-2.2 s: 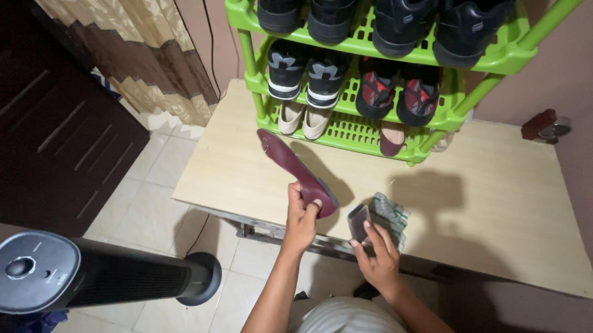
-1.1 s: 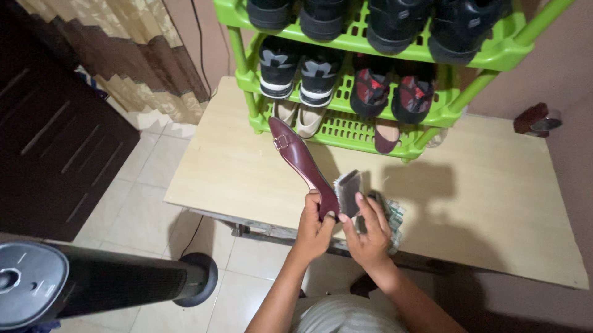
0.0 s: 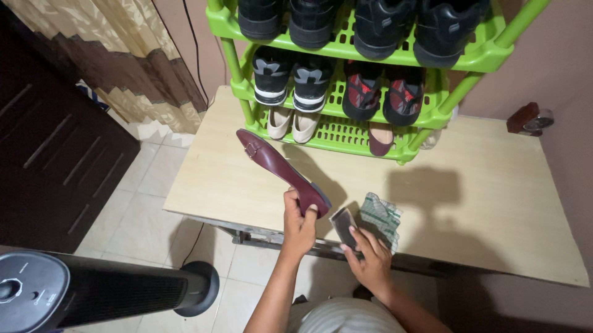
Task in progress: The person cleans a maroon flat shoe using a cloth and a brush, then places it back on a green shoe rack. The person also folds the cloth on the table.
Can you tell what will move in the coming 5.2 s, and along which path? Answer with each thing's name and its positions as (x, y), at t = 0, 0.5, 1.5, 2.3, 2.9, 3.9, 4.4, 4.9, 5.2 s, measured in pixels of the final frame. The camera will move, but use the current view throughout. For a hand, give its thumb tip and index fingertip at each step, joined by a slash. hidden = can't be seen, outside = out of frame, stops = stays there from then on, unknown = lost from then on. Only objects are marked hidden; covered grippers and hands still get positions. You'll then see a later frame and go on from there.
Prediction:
maroon flat shoe: (283, 170) (296, 172) (292, 177) (288, 175) (311, 199) (326, 206) stops
dark shoe brush: (346, 228) (345, 201) (352, 229) (349, 233) (354, 214) (356, 229) (354, 197) (350, 210) (355, 198)
left hand: (312, 206)/(307, 195) (324, 212)/(321, 202) (311, 205)/(304, 191) (310, 206)/(304, 192) (331, 217)/(312, 186) (318, 198)/(321, 185) (332, 205)/(327, 188) (321, 203)/(318, 186) (327, 204)/(323, 187)
right hand: (343, 244)/(351, 224) (345, 225)/(356, 206) (348, 247)/(356, 231) (349, 250)/(356, 232) (347, 231)/(360, 216) (348, 242)/(361, 228) (347, 218)/(362, 201) (345, 227)/(358, 212) (347, 218)/(362, 203)

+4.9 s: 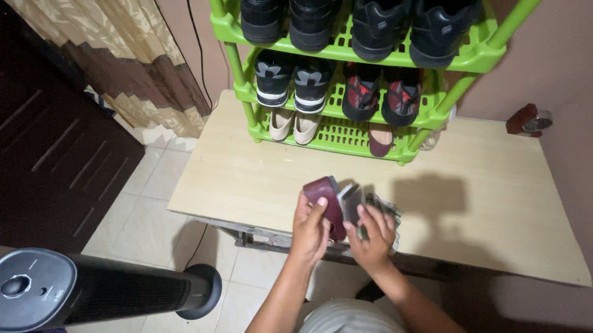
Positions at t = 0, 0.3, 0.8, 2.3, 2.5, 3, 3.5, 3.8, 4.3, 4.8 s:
maroon flat shoe: (327, 203) (331, 204) (332, 204) (333, 198) (336, 200) (314, 189) (327, 196) (317, 193) (317, 191) (315, 198)
dark shoe brush: (351, 206) (355, 193) (357, 202) (357, 194) (360, 181) (351, 213) (354, 202) (355, 221) (351, 216) (369, 224)
left hand: (323, 198)/(320, 182) (328, 199)/(325, 183) (330, 202)/(326, 184) (334, 196)/(331, 180) (338, 199)/(334, 182) (310, 189)/(306, 173) (327, 198)/(324, 180) (311, 191)/(310, 175) (309, 190)/(309, 173) (309, 195)/(313, 183)
right hand: (346, 223)/(359, 208) (348, 213)/(363, 198) (350, 218)/(364, 204) (350, 211)/(366, 198) (350, 203)/(365, 188) (348, 229)/(359, 215) (348, 218)/(362, 203) (352, 236)/(362, 222) (349, 232)/(358, 217) (369, 238)/(370, 227)

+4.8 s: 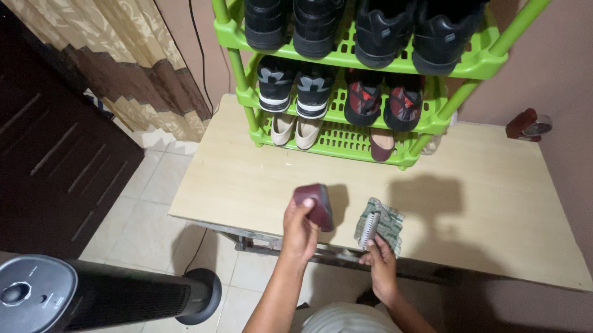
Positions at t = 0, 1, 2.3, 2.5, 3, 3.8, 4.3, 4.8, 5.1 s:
maroon flat shoe: (316, 204) (336, 179) (360, 135) (361, 134) (364, 134) (350, 135) stops
dark shoe brush: (370, 229) (382, 205) (418, 193) (423, 191) stops
left hand: (311, 202)/(315, 190) (338, 236)/(342, 228) (358, 156)/(362, 142) (355, 155)/(353, 135) (355, 154)/(357, 140) (303, 150)/(305, 138) (292, 148)/(300, 134) (283, 143)/(291, 130) (296, 147)/(303, 134)
right hand: (370, 243)/(371, 232) (385, 217)/(392, 201) (405, 176)/(415, 160) (386, 156)/(393, 136) (382, 155)/(386, 148) (356, 157)/(360, 147) (367, 157)/(363, 133) (380, 155)/(374, 137) (373, 154)/(370, 136)

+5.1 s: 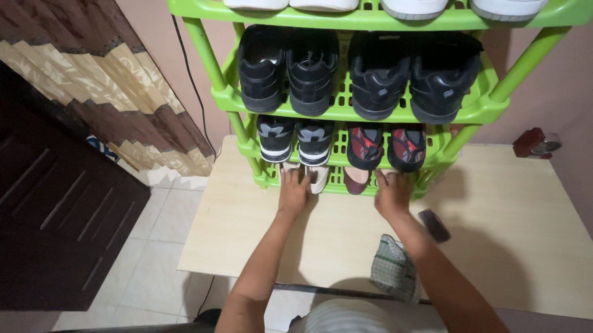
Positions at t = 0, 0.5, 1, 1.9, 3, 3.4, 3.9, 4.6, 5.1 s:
left hand: (303, 188)/(309, 175) (319, 196)/(320, 178) (379, 171)/(349, 138) (371, 167)/(349, 140) (294, 152)/(257, 132) (293, 153)/(256, 132) (317, 128)/(272, 105) (334, 104)/(289, 83) (287, 101)/(230, 87)
right hand: (382, 192)/(377, 173) (362, 191)/(363, 177) (390, 161)/(438, 137) (397, 161)/(436, 141) (307, 156)/(342, 127) (307, 159)/(342, 129) (357, 134)/(408, 105) (353, 105)/(411, 77) (423, 105)/(505, 89)

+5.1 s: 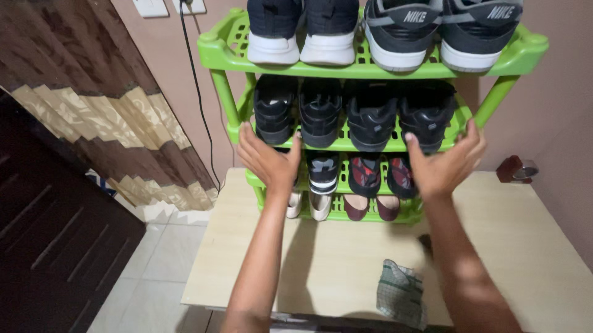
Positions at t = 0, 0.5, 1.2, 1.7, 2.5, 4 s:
dark shoe brush: (425, 245) (425, 245) (425, 245) (426, 249) (427, 220) (425, 228)
green and white checked cloth: (400, 292) (400, 292) (400, 292) (393, 284) (386, 283) (323, 316)
left hand: (296, 134)/(248, 123) (295, 132)/(252, 116) (283, 191)/(255, 176) (377, 302)/(376, 272) (370, 288)/(372, 273) (320, 307)/(323, 291)
right hand: (409, 136)/(472, 122) (402, 132)/(451, 110) (425, 210)/(443, 197) (426, 263)/(433, 253) (423, 231)/(431, 219) (358, 289)/(319, 291)

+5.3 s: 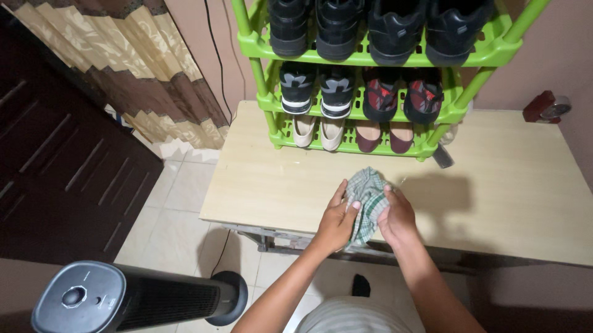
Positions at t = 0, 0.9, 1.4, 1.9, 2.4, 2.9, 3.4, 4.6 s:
green and white checked cloth: (365, 205) (348, 208) (347, 209) (349, 206) (363, 173) (358, 215) (359, 207) (360, 205)
left hand: (357, 205)/(362, 196) (347, 205)/(356, 177) (322, 181)/(318, 177) (328, 189)/(325, 183) (329, 197)/(336, 188) (328, 238)/(333, 228) (331, 178)/(330, 178) (342, 178)/(349, 169)
right hand: (388, 190)/(378, 182) (367, 172)/(365, 169) (367, 188)/(371, 179) (373, 185)/(369, 179) (396, 202)/(395, 197) (397, 244)/(390, 238) (393, 182)/(392, 179) (401, 170)/(396, 167)

